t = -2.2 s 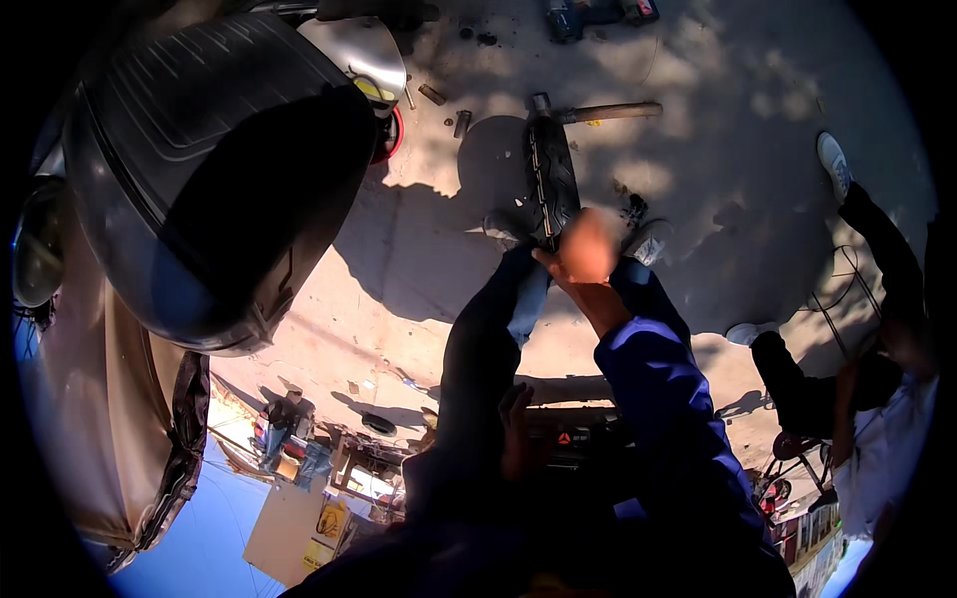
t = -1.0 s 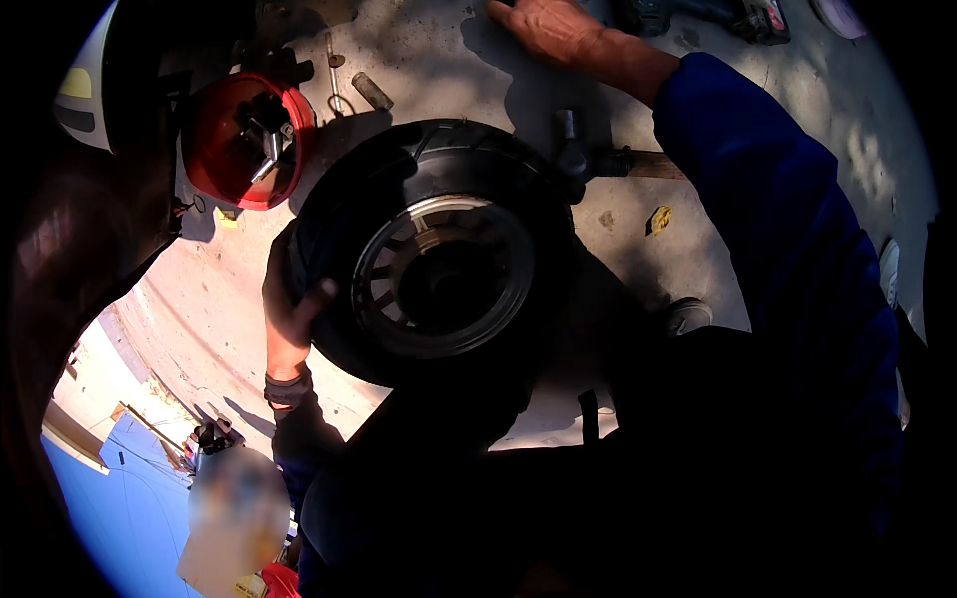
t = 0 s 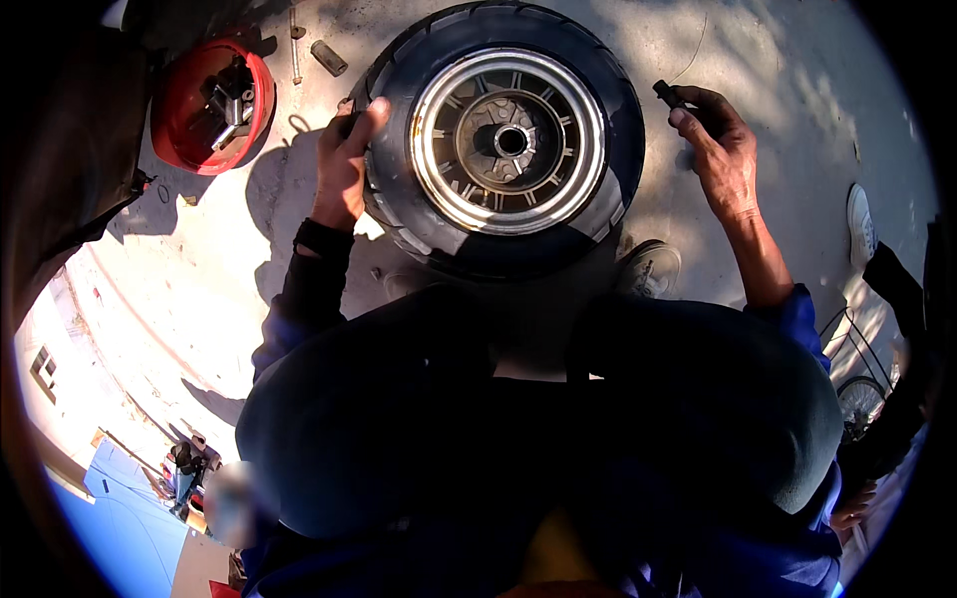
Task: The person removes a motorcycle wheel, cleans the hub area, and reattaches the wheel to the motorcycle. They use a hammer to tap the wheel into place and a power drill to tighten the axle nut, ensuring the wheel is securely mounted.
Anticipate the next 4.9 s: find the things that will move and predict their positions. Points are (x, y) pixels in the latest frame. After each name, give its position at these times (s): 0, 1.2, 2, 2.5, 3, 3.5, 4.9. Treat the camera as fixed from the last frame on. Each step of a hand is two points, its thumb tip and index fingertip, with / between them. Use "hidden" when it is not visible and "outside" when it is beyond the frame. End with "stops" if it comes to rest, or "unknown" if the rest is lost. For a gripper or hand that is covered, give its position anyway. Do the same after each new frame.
scooter wheel with black tire: (501, 141) (559, 124) stops
ball-peen hammer: (688, 158) (688, 158) (688, 158) (688, 158) (688, 158) (736, 189) (722, 181)
small dark axle spacer: (667, 94) (562, 120) (566, 123) (566, 123) hidden hidden hidden
small round hub cap washer: outside outside outside outside (570, 124) hidden hidden
left hand: (386, 104)/(388, 94) (473, 120)/(420, 74) (414, 2)/outside outside (560, 142)/(573, 110) (553, 139)/(566, 113) (556, 163)/(563, 123)
right hand: (681, 113)/(685, 95) (575, 135)/(568, 117) (607, 147)/(606, 105) (604, 145)/(607, 110) (625, 141)/(624, 110) (739, 208)/(762, 194) (722, 215)/(731, 201)

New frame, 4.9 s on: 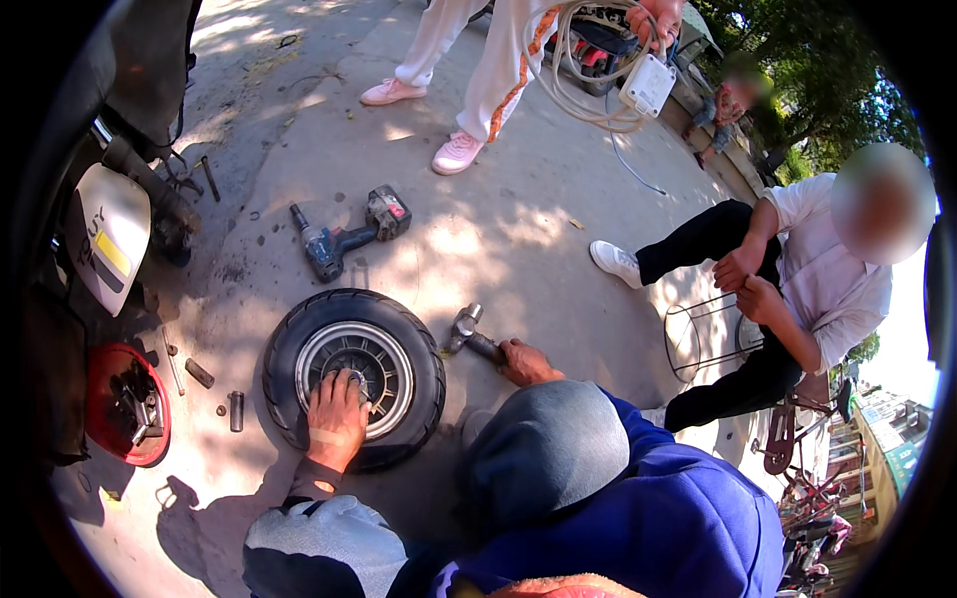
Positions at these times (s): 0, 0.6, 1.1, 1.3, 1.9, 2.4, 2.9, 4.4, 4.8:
white power socket with cable: (648, 85) (648, 85) (635, 93) (633, 94) (631, 90) (627, 90) (619, 90) stops
right hand: (502, 365)/(502, 351) (635, 122)/(619, 120) (626, 116)/(617, 110) (623, 116)/(615, 109) (617, 113)/(608, 106) (608, 112)/(602, 104) (599, 112)/(592, 106) (589, 115)/(589, 106) (588, 119)/(584, 112)

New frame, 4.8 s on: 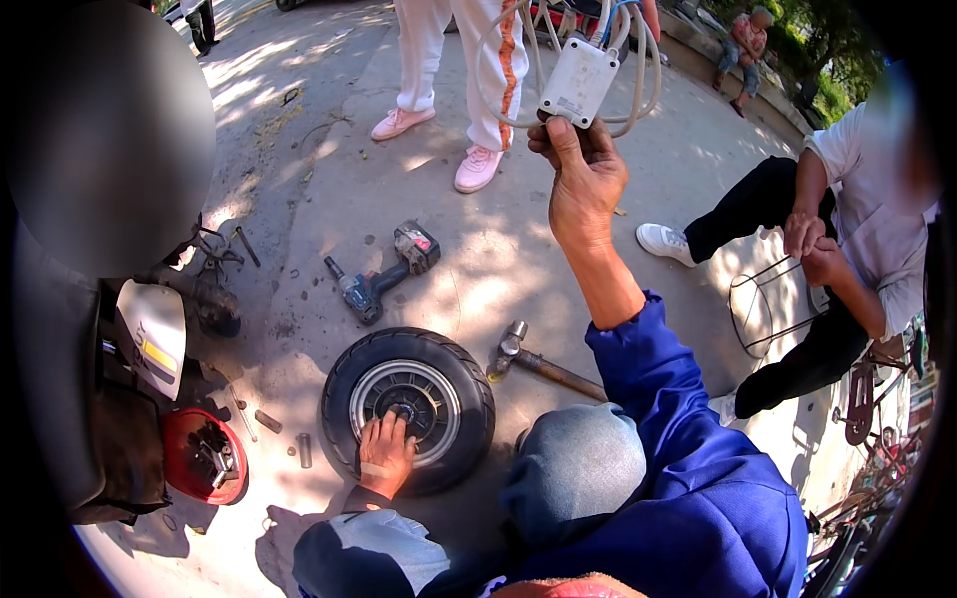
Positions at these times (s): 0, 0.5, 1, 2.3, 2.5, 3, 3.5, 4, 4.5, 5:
white power socket with cable: (579, 82) (580, 84) (574, 84) (575, 79) (576, 77) (575, 76) (569, 78) (617, 93) stops
right hand: (558, 119)/(557, 109) (559, 121)/(559, 108) (555, 122)/(553, 110) (555, 118)/(556, 104) (559, 114)/(557, 102) (556, 112)/(558, 100) (551, 114)/(551, 99) (608, 119)/(600, 110) (605, 112)/(599, 110) (604, 111)/(598, 115)

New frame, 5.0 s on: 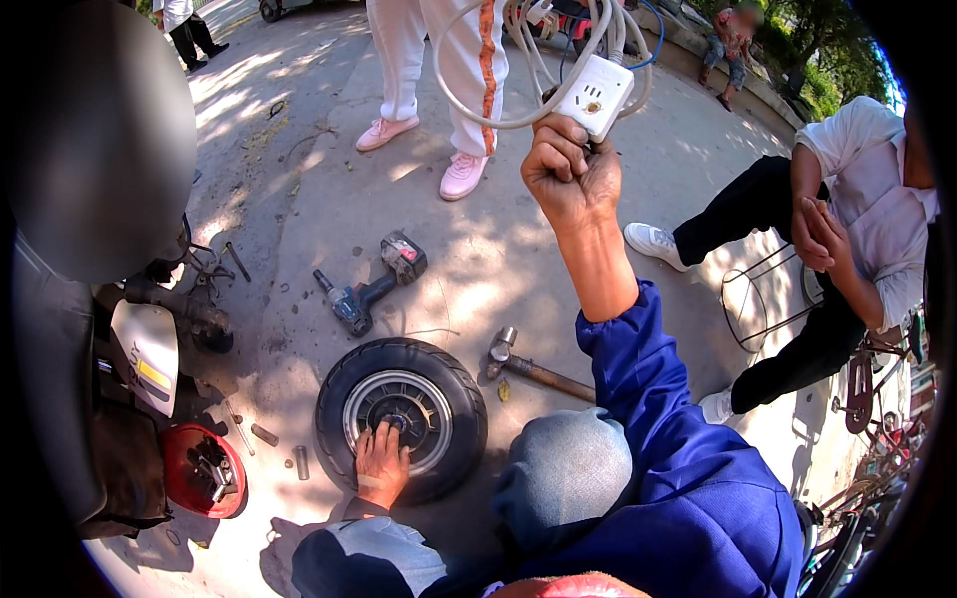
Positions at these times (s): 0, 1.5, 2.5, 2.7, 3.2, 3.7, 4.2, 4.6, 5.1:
scooter wheel with black tire: (401, 420) (401, 420) (403, 420) (400, 422) (400, 422) (400, 423) (327, 467) (281, 458) (263, 446)
white power socket with cable: (595, 97) (567, 74) hidden hidden hidden hidden hidden hidden hidden
left hand: (404, 452)/(395, 428) (405, 451)/(397, 425) (373, 458)/(352, 431) (297, 443)/(277, 429) (264, 398)/(238, 391) (351, 447)/(333, 441) (281, 498)/(246, 462) (237, 470)/(202, 453) (243, 473)/(200, 434)
right hand: (582, 114)/(575, 119) (567, 107)/(586, 104) (436, 385)/(418, 348) (435, 383)/(417, 347) (431, 382)/(421, 346) (428, 376)/(443, 331) (379, 408)/(395, 375) (325, 388)/(343, 377) (268, 335)/(283, 312)

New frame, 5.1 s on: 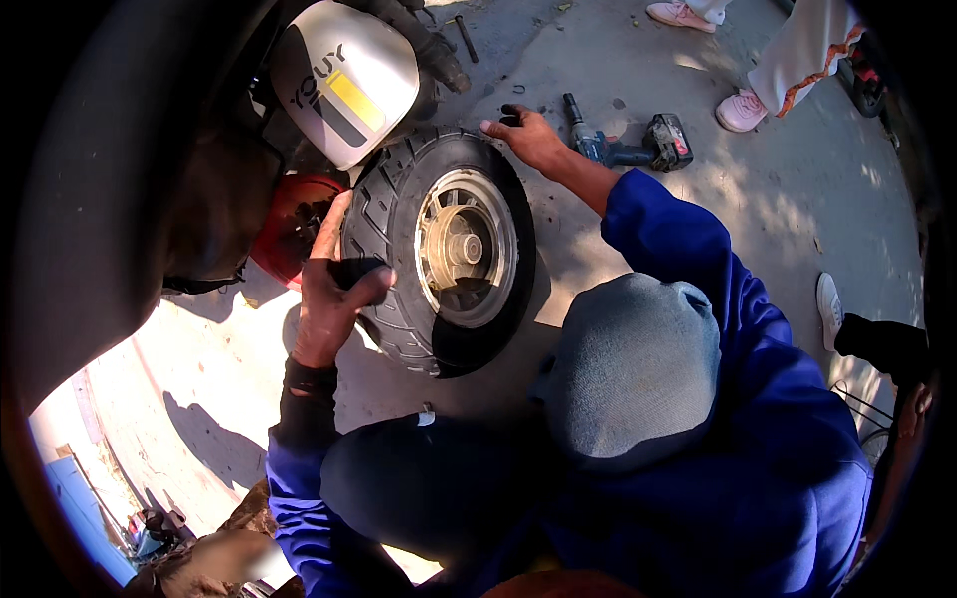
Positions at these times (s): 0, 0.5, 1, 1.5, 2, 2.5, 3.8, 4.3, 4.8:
scooter wheel with black tire: (440, 251) (456, 217) (451, 200) (448, 180) (452, 178) (449, 185) (457, 166) (447, 179) (445, 160)
dark drum brake plate: hidden (417, 74) (454, 63) (458, 62) (438, 27) (430, 37) (442, 52) (427, 64) (470, 75)
left hand: (391, 272)/(349, 198) (382, 222)/(345, 200) (372, 227)/(343, 196) (368, 204)/(380, 191) (367, 201)/(383, 192) (363, 212)/(389, 201) (336, 184)/(370, 156) (345, 203)/(366, 185) (335, 196)/(352, 166)
right hand: (485, 126)/(506, 112) (405, 129)/(417, 58) (467, 96)/(448, 32) (483, 107)/(463, 43) (426, 58)/(435, 45) (399, 91)/(415, 50) (435, 83)/(437, 39) (394, 53)/(394, 61) (450, 58)/(468, 71)

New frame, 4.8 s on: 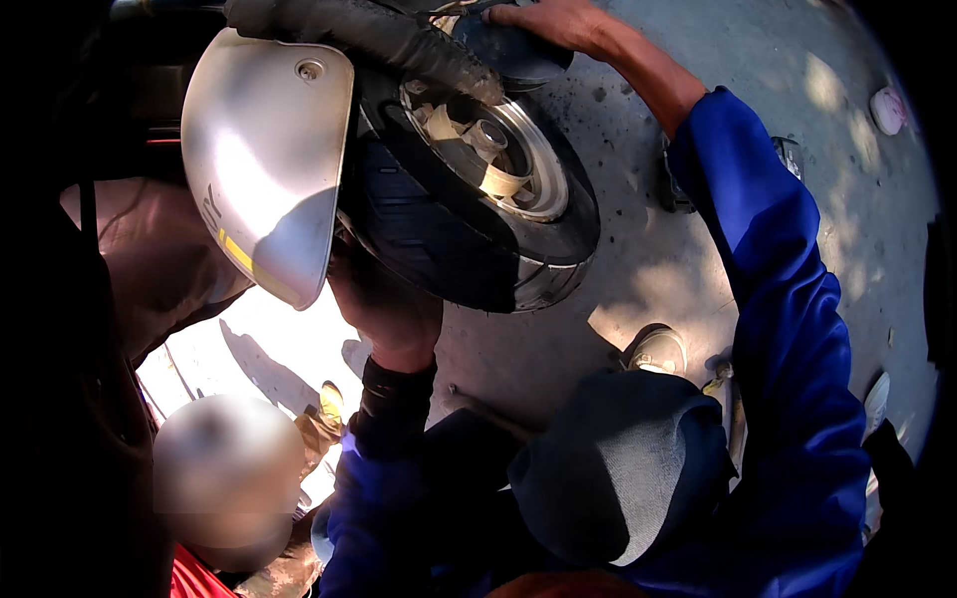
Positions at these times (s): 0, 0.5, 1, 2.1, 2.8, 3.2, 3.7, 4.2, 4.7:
scooter wheel with black tire: (467, 179) (461, 171) (433, 186) (453, 168) (449, 172) (453, 168) (453, 174) (441, 174) (443, 170)
dark drum brake plate: (511, 48) (509, 80) (495, 103) (479, 117) (468, 127) (476, 119) (476, 116) (463, 118) (462, 115)
left hand: (322, 248)/(349, 189) (346, 225)/(386, 166) (311, 211)/(341, 169) (404, 183)/(431, 165) (416, 172)/(442, 155) (432, 168)/(458, 152) (434, 190)/(460, 174) (429, 199)/(453, 184) (432, 198)/(456, 183)
right hand: (490, 15)/(521, 26) (490, 42)/(502, 20) (498, 56)/(490, 55) (498, 77)/(499, 68) (461, 182)/(477, 70) (462, 158)/(478, 62) (466, 161)/(486, 58) (458, 145)/(472, 49) (460, 149)/(481, 45)

